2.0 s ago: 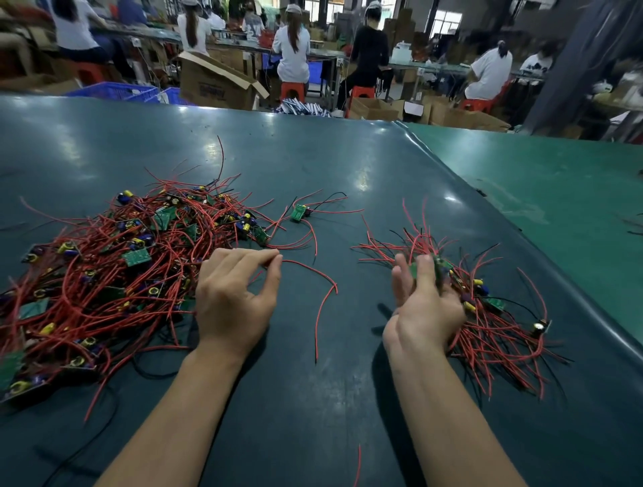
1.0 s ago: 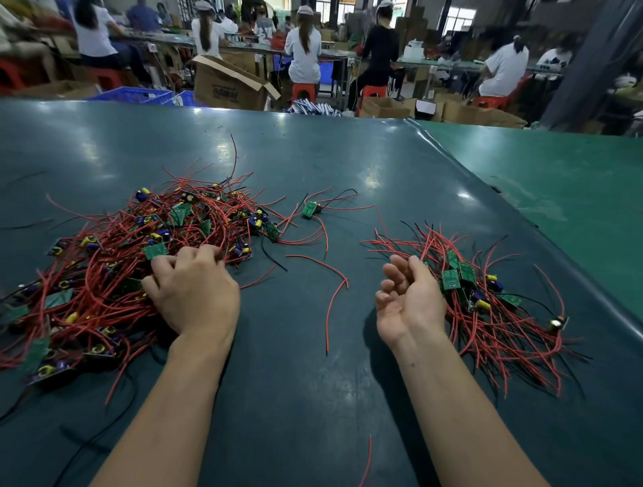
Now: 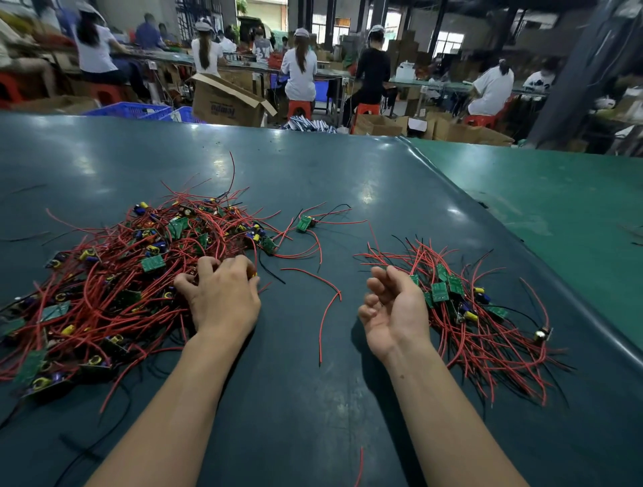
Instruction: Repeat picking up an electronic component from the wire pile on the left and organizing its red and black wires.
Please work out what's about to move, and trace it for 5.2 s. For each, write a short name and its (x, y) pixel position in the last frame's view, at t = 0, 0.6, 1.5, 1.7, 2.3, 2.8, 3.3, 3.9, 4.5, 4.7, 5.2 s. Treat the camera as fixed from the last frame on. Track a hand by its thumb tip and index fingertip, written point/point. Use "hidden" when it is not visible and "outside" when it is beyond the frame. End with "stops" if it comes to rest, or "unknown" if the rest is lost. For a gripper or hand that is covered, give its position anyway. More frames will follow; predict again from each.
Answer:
small green circuit board with red and black wires: (253, 262) (275, 260) (325, 295) (319, 290) (322, 284) (321, 281) (325, 206) (300, 221) stops
small green circuit board with red and black wires: hidden hidden hidden hidden hidden hidden hidden hidden (220, 182) (308, 173) (320, 280)
left hand: (253, 275)/(247, 273) (288, 259)/(275, 238) (315, 280)/(323, 276) (304, 274)/(315, 272) (316, 285)/(314, 271) (314, 281)/(313, 274) (293, 273)/(298, 265) (291, 271)/(296, 266) (287, 278)/(292, 269) (288, 265)/(297, 259) (310, 275)/(312, 272)
right hand: (382, 268)/(371, 271) (326, 261)/(303, 285) (324, 282)/(325, 276) (323, 284)/(326, 276) (329, 288)/(331, 278) (317, 291)/(319, 283) (325, 211)/(326, 205) (202, 227)/(216, 221) (214, 184)/(221, 192) (307, 175)/(294, 184) (318, 292)/(321, 273)

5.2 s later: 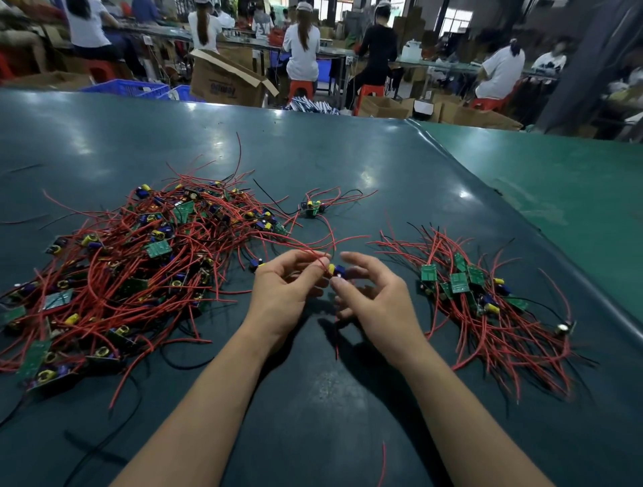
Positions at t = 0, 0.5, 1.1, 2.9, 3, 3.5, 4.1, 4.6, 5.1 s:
small green circuit board with red and black wires: (336, 270) (329, 264) (342, 257) (330, 211) stops
small green circuit board with red and black wires: hidden hidden hidden hidden (240, 194) (324, 241) (319, 254) (328, 275) (343, 276)
left hand: (325, 265)/(327, 262) (318, 260)/(318, 259) (303, 275)/(311, 256) (285, 276)/(288, 265) (290, 276)/(291, 263) (301, 249)/(314, 239) (305, 257)/(307, 253) (315, 270)/(317, 269) (342, 286)/(338, 276)
right hand: (334, 282)/(337, 262) (348, 265)/(341, 259) (345, 259)/(346, 254) (230, 209)/(232, 219) (247, 191)/(244, 199) (380, 226)/(376, 230) (417, 234)/(365, 241) (338, 281)/(332, 274) (350, 269)/(353, 264)

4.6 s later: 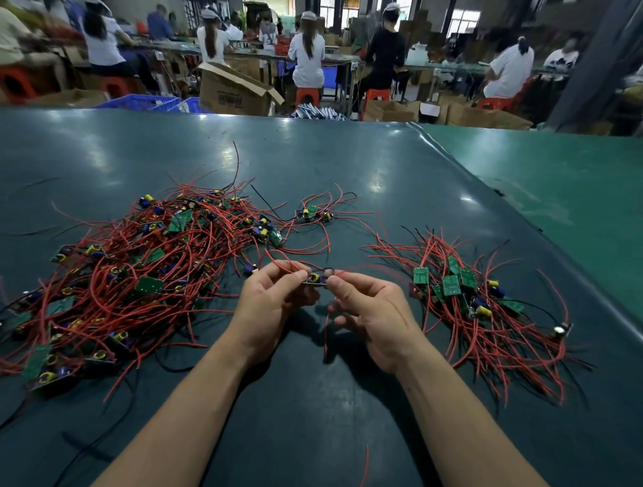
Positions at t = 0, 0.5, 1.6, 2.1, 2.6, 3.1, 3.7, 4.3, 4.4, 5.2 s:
small green circuit board with red and black wires: (316, 278) (332, 279) (329, 290) (324, 290) (325, 294) (326, 293) (329, 283) (326, 289) (327, 289) (323, 274)
left hand: (304, 273)/(306, 272) (330, 288)/(327, 279) (333, 308)/(311, 293) (327, 300)/(304, 295) (325, 306)/(303, 296) (325, 305)/(304, 294) (326, 298)/(317, 287) (325, 305)/(310, 295) (324, 304)/(311, 292) (321, 276)/(333, 270)
right hand: (324, 284)/(320, 277) (339, 272)/(341, 267) (382, 258)/(378, 249) (390, 252)/(386, 248) (393, 259)/(388, 249) (408, 252)/(394, 252) (341, 271)/(331, 274) (403, 249)/(393, 257) (409, 252)/(397, 260) (336, 262)/(314, 283)

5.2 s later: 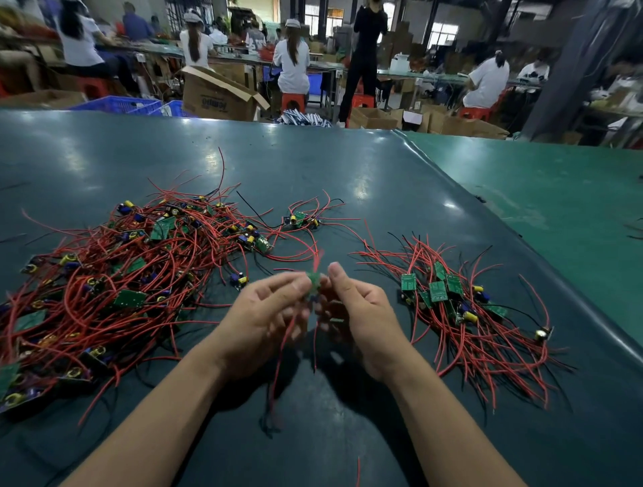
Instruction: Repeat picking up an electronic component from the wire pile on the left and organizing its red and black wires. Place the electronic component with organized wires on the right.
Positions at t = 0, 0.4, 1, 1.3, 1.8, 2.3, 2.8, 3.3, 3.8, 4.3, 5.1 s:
small green circuit board with red and black wires: (312, 283) (311, 312) (310, 325) (313, 327) (310, 325) (310, 324) (306, 302) (324, 298) (457, 262) (448, 310) (448, 310)
left hand: (310, 285)/(322, 279) (315, 298)/(319, 312) (316, 314)/(315, 324) (320, 315)/(320, 327) (315, 315)/(314, 325) (316, 313)/(314, 324) (314, 293)/(317, 300) (312, 289)/(335, 293) (273, 272)/(290, 263) (308, 298)/(310, 306) (201, 275)/(201, 273)
right hand: (326, 271)/(303, 292) (318, 287)/(313, 290) (364, 268)/(363, 265) (363, 276)/(367, 270) (381, 261)/(380, 258) (380, 259)/(400, 270) (375, 263)/(391, 268) (301, 309)/(304, 332) (430, 246)/(423, 254) (351, 276)/(351, 270) (334, 285)/(334, 274)

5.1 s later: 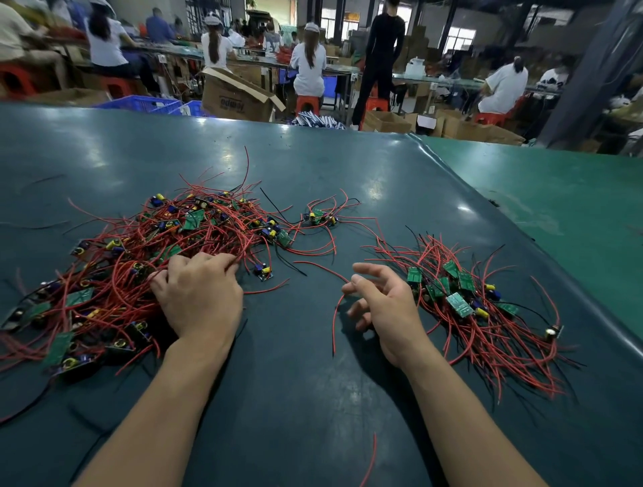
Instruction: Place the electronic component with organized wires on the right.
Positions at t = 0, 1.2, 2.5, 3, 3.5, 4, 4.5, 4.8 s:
small green circuit board with red and black wires: hidden (349, 273) (350, 277) (356, 282) (358, 287) (349, 280) stops
left hand: (229, 263)/(229, 261) (338, 273)/(342, 261) (349, 289)/(343, 274) (358, 292)/(349, 280) (361, 298)/(354, 288) (348, 289)/(345, 278) (351, 295)/(348, 283) (347, 294)/(347, 279)
right hand: (352, 278)/(352, 268) (354, 270)/(348, 268) (362, 267)/(351, 270) (381, 263)/(375, 266) (399, 263)/(397, 256) (393, 256)/(385, 258) (408, 253)/(402, 258) (428, 258)/(417, 271)

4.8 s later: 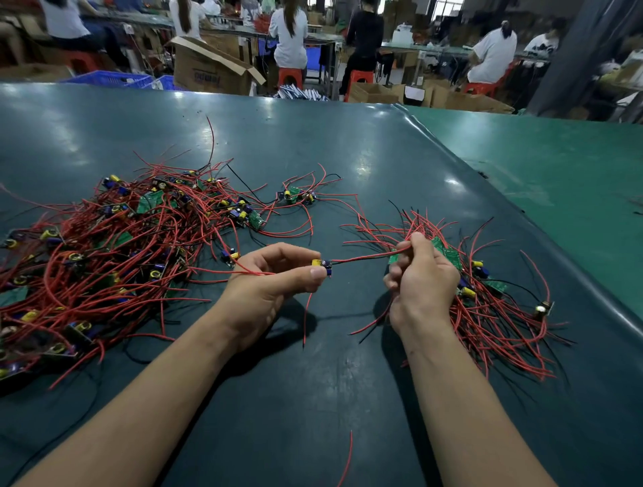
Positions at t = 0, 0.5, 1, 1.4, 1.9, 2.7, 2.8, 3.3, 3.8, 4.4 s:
small green circuit board with red and black wires: (321, 267) (279, 239) (325, 301) (309, 303) (309, 305) (309, 313) (308, 314) (307, 303) (329, 271) (334, 258)
left hand: (319, 279)/(319, 262) (274, 221)/(280, 241) (338, 277)/(323, 303) (339, 274)/(334, 294) (335, 278)/(330, 304) (342, 288)/(334, 315) (341, 290)/(334, 315) (333, 275)/(332, 303) (327, 265)/(337, 274) (298, 251)/(320, 244)
right hand: (411, 234)/(399, 249) (358, 245)/(353, 252) (323, 265)/(320, 269) (329, 261)/(333, 270) (355, 237)/(364, 255) (375, 236)/(375, 250) (375, 236)/(368, 229) (372, 232)/(380, 217) (338, 247)/(327, 256) (318, 271)/(324, 277)

